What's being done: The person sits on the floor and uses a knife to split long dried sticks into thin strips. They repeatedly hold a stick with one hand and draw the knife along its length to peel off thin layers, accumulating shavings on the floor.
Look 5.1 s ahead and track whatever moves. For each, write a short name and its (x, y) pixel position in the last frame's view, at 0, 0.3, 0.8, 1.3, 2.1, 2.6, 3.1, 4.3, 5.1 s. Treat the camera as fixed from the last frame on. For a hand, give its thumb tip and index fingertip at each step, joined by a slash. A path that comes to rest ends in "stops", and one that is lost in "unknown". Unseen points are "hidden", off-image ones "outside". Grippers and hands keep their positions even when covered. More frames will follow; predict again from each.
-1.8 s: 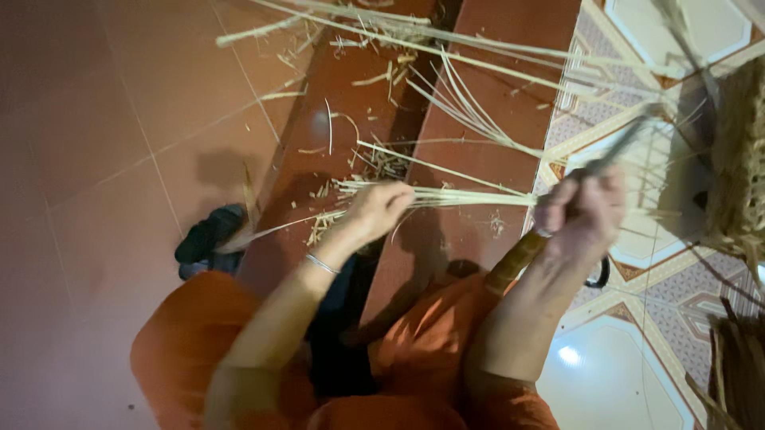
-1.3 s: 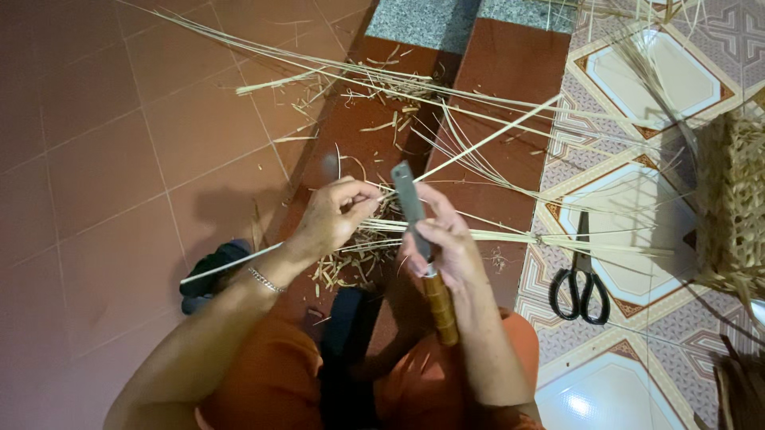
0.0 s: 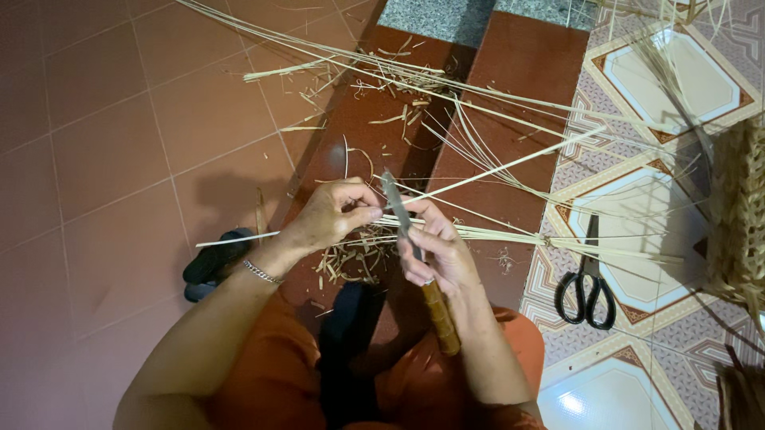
knife with wooden handle: (420, 260) (445, 251) (491, 245) (506, 243) (450, 250) (441, 249) (440, 244) (476, 240) (409, 261)
long thin bamboo strip: (400, 203) (386, 201) (342, 204) (311, 206) (263, 134) (446, 184) (367, 192) (366, 197) (267, 252)
left hand: (377, 215)/(375, 214) (363, 214)/(363, 212) (325, 212)/(325, 211) (305, 211)/(305, 208) (263, 131)/(260, 125) (365, 192)/(371, 204) (374, 197)/(374, 192) (322, 207)/(323, 204) (377, 212)/(378, 210)
right hand: (414, 228)/(402, 206) (445, 217)/(435, 196) (506, 207)/(502, 181) (523, 211)/(522, 183) (452, 215)/(438, 186) (439, 215)/(430, 172) (438, 213)/(426, 173) (486, 206)/(482, 182) (404, 229)/(399, 207)

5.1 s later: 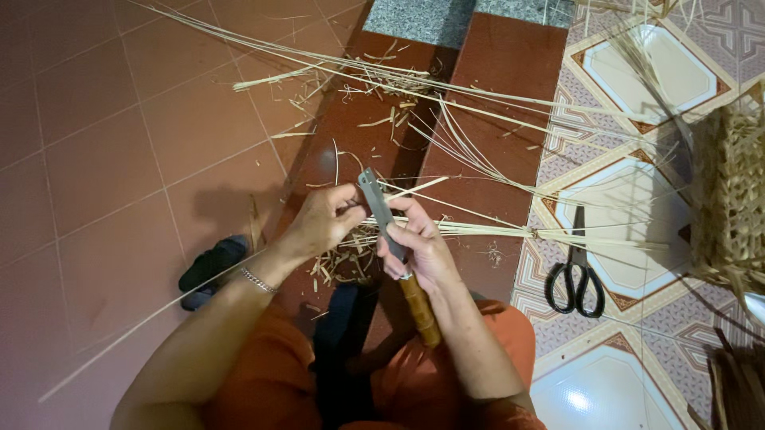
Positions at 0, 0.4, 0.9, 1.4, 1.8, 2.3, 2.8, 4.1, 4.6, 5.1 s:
knife with wooden handle: (398, 257) (432, 242) (449, 246) (426, 258) (407, 268) (425, 245) (407, 252) (398, 252) (421, 228) (407, 245)
long thin bamboo strip: (257, 254) (253, 242) (243, 231) (222, 237) (251, 219) (220, 215) (217, 212) (264, 227) (230, 266) (212, 247)
left hand: (365, 211)/(366, 209) (355, 213)/(355, 213) (345, 204)/(345, 205) (342, 203)/(342, 206) (368, 201)/(370, 201) (357, 197)/(359, 194) (361, 203)/(361, 200) (386, 214)/(382, 215) (368, 198)/(373, 194) (377, 218)/(377, 215)
right hand: (392, 226)/(386, 205) (434, 210)/(427, 187) (450, 206)/(448, 171) (426, 217)/(413, 171) (410, 219)/(377, 196) (432, 195)/(399, 203) (410, 203)/(387, 216) (408, 210)/(380, 200) (435, 212)/(402, 194) (424, 235)/(385, 212)

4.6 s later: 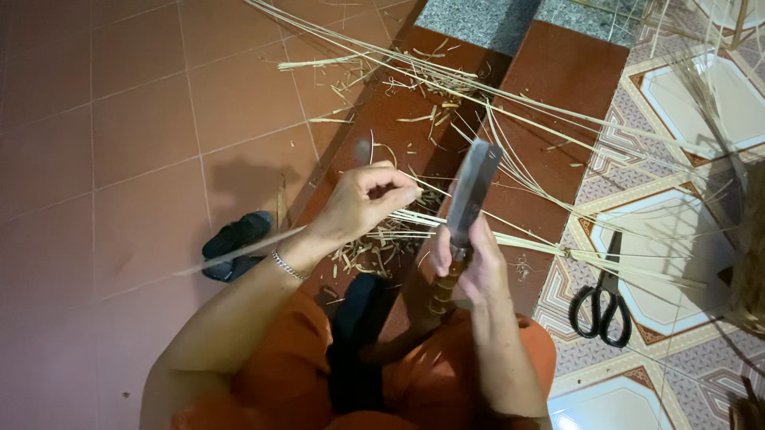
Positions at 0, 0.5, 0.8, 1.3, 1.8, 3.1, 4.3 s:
knife with wooden handle: (461, 232) (447, 246) (450, 248) (447, 250) (448, 252) (444, 253) (436, 251)
long thin bamboo strip: (269, 241) (255, 220) (308, 194) (296, 174) (293, 172) (310, 183) (306, 174)
left hand: (412, 195)/(417, 191) (419, 215)/(418, 212) (420, 218)/(419, 215) (417, 220)/(415, 217) (418, 222)/(416, 218) (419, 227)/(414, 223) (417, 226)/(413, 225)
right hand: (479, 218)/(446, 195) (468, 239)/(428, 211) (473, 240)/(430, 212) (470, 243)/(428, 216) (472, 245)/(429, 218) (467, 247)/(424, 221) (458, 246)/(421, 228)

